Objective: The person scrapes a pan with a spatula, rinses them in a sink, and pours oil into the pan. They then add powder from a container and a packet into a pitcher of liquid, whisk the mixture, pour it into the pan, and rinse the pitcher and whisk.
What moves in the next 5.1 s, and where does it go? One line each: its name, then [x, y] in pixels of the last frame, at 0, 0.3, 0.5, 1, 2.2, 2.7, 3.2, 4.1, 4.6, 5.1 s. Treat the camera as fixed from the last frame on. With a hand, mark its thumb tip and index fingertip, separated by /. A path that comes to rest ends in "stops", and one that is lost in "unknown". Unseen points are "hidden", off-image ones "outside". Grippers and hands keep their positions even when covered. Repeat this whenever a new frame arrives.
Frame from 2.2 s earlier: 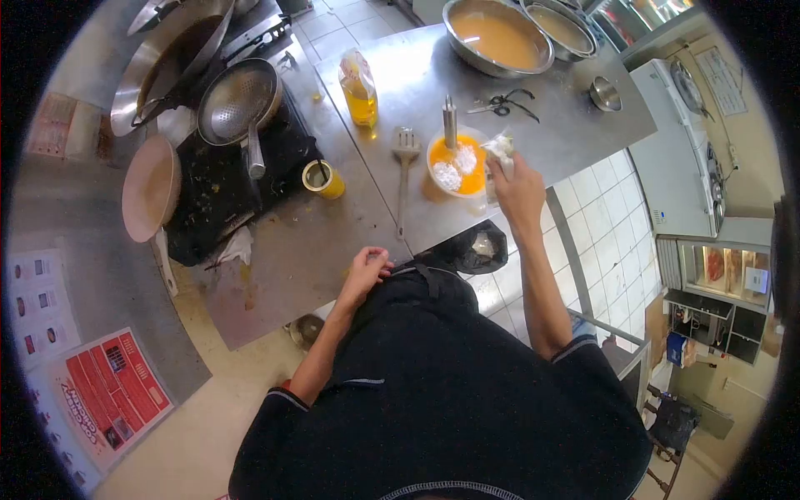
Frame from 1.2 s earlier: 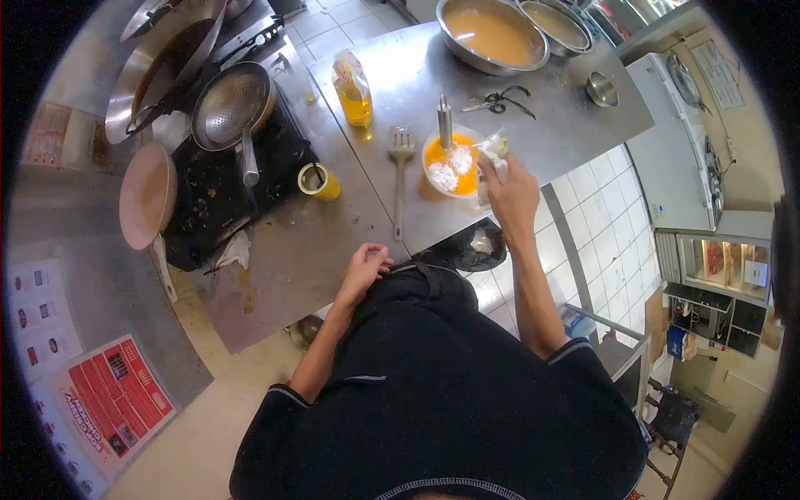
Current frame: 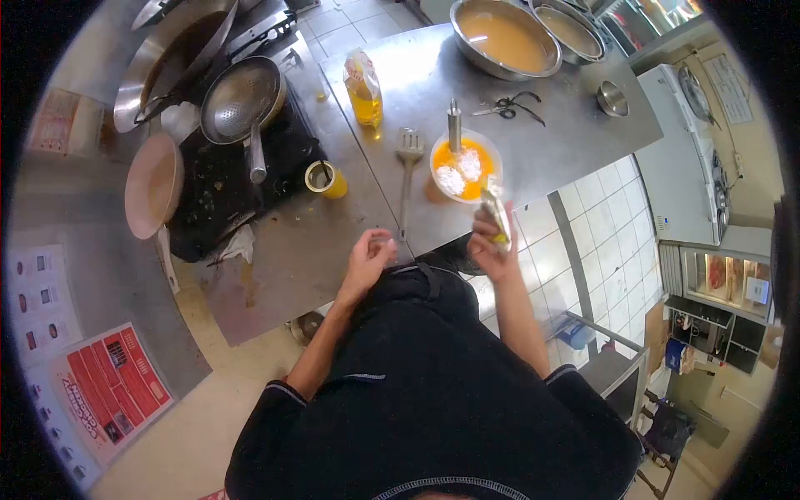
yellow and white powder packet: [496, 214] [417, 243] [391, 256] [312, 213] [301, 207] stops
clear plastic pitcher: [462, 169] [462, 169] [462, 169] [462, 169] [463, 173] [454, 177] [446, 179] stops
metal balloon whisk: [455, 130] [455, 130] [455, 130] [455, 130] [474, 150] [484, 157] [465, 168] [453, 166] [460, 166] [453, 166]
left hand: [392, 243]/[390, 233] [388, 233]/[389, 206] [365, 242]/[368, 231] [292, 218]/[289, 215] [496, 220]/[487, 216] [460, 221]/[453, 224] [455, 211]/[438, 200] [449, 209]/[428, 202] [447, 214]/[427, 206] [450, 213]/[431, 197]
right hand: [508, 202]/[488, 202] [416, 220]/[404, 244] [387, 226]/[364, 262] [333, 206]/[337, 212] [464, 99]/[473, 132] [491, 108]/[496, 142] [480, 122]/[480, 152] [471, 120]/[466, 145] [483, 125]/[475, 144] [468, 126]/[465, 146]

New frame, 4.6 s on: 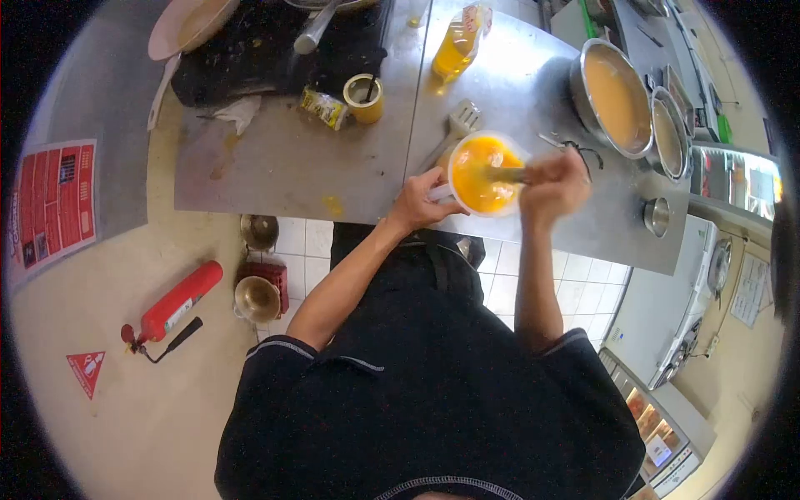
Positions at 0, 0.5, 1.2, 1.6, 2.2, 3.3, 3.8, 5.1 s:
right hand: [563, 158]/[543, 168] [553, 148]/[535, 163] [554, 158]/[536, 172] [561, 163]/[540, 182] [545, 147]/[529, 164] [558, 161]/[541, 177] [569, 163]/[549, 187] [552, 156]/[530, 167]

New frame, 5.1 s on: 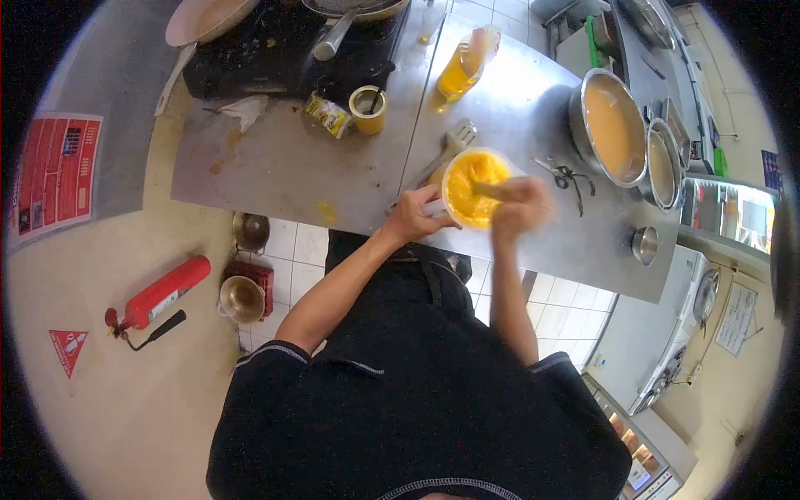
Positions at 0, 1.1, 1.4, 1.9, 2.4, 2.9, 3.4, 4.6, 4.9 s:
metal balloon whisk: [494, 191] [509, 185] [502, 187] [491, 186] [494, 186] [498, 182] [511, 177] [504, 175] [488, 178]
right hand: [545, 179]/[522, 188] [563, 184]/[543, 199] [552, 177]/[535, 194] [547, 179]/[529, 190] [552, 177]/[533, 185] [566, 175]/[545, 190] [565, 175]/[544, 191] [550, 175]/[533, 187] [560, 174]/[539, 186]

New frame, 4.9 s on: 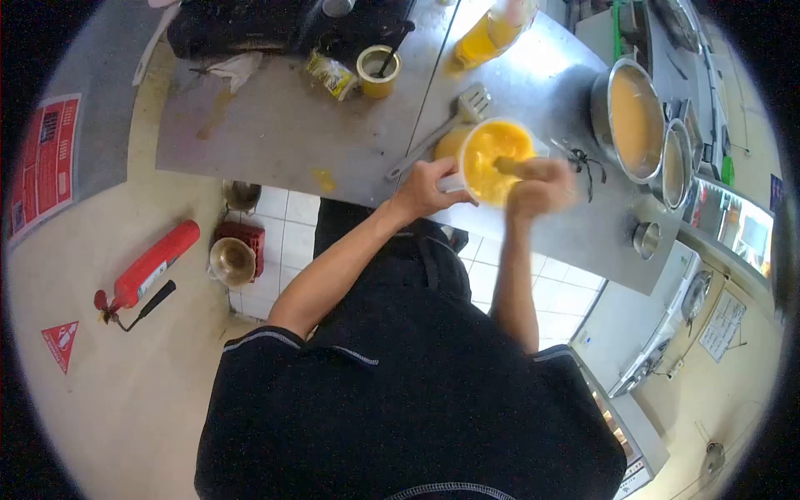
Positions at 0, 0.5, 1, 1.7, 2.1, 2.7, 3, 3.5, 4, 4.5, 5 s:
metal balloon whisk: [514, 167] [511, 167] [522, 171] [526, 167] [517, 167] [527, 172] [575, 186] [549, 204] [520, 182] [528, 179] [532, 172]
right hand: [592, 177]/[568, 185] [586, 169]/[562, 181] [601, 172]/[584, 187] [601, 177]/[583, 196] [587, 161]/[568, 175] [606, 165]/[589, 180] [691, 220]/[667, 240] [630, 207]/[609, 229] [584, 181]/[564, 194] [598, 190]/[578, 196] [589, 179]/[572, 195]

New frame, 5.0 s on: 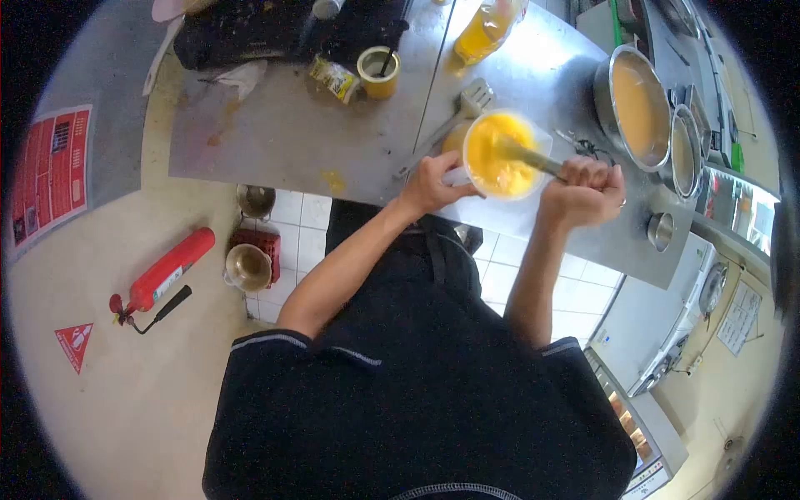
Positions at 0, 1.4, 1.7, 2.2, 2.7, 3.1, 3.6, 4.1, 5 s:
metal balloon whisk: [534, 159] [541, 160] [521, 161] [515, 165] [514, 172] [526, 163] [523, 167] [517, 163] [527, 166]
right hand: [592, 162]/[576, 179] [599, 162]/[581, 174] [586, 154]/[568, 168] [580, 158]/[560, 168] [585, 167]/[566, 180] [583, 163]/[562, 166] [571, 161]/[561, 164] [578, 161]/[564, 173] [585, 181]/[565, 185]

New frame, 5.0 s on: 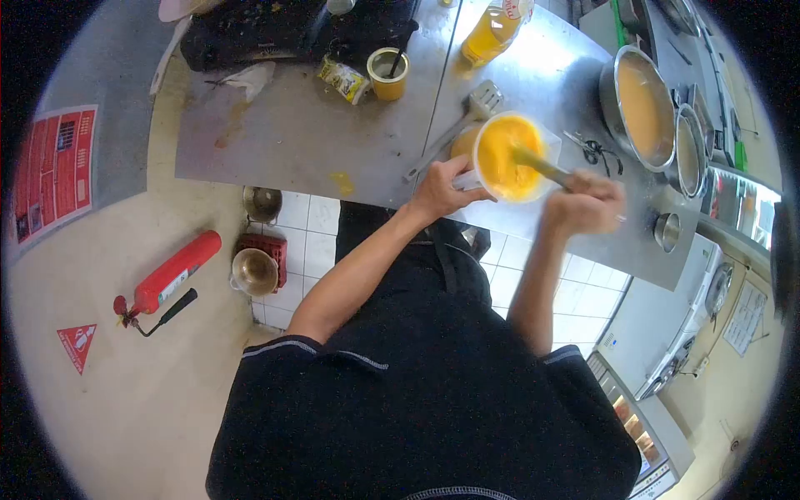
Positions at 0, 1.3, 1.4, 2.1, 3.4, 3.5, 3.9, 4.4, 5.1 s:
clear plastic pitcher: [508, 157] [511, 155] [510, 155] [509, 155] [503, 146] [507, 148] [506, 150] [338, 175] [84, 84]
metal balloon whisk: [539, 165] [547, 171] [547, 169] [557, 171] [610, 202] [619, 199] [659, 225] [546, 85] hidden
left hand: [495, 198]/[478, 173] [496, 192]/[482, 168] [495, 190]/[484, 166] [494, 193]/[483, 167] [496, 191]/[470, 181] [497, 193]/[471, 182] [476, 205]/[452, 187] [295, 256]/[268, 241] [77, 111]/[73, 117]
right hand: [597, 180]/[576, 183] [616, 185]/[598, 193] [608, 183]/[590, 190] [607, 181]/[593, 188] [728, 256]/[704, 282] [736, 255]/[711, 284] unknown

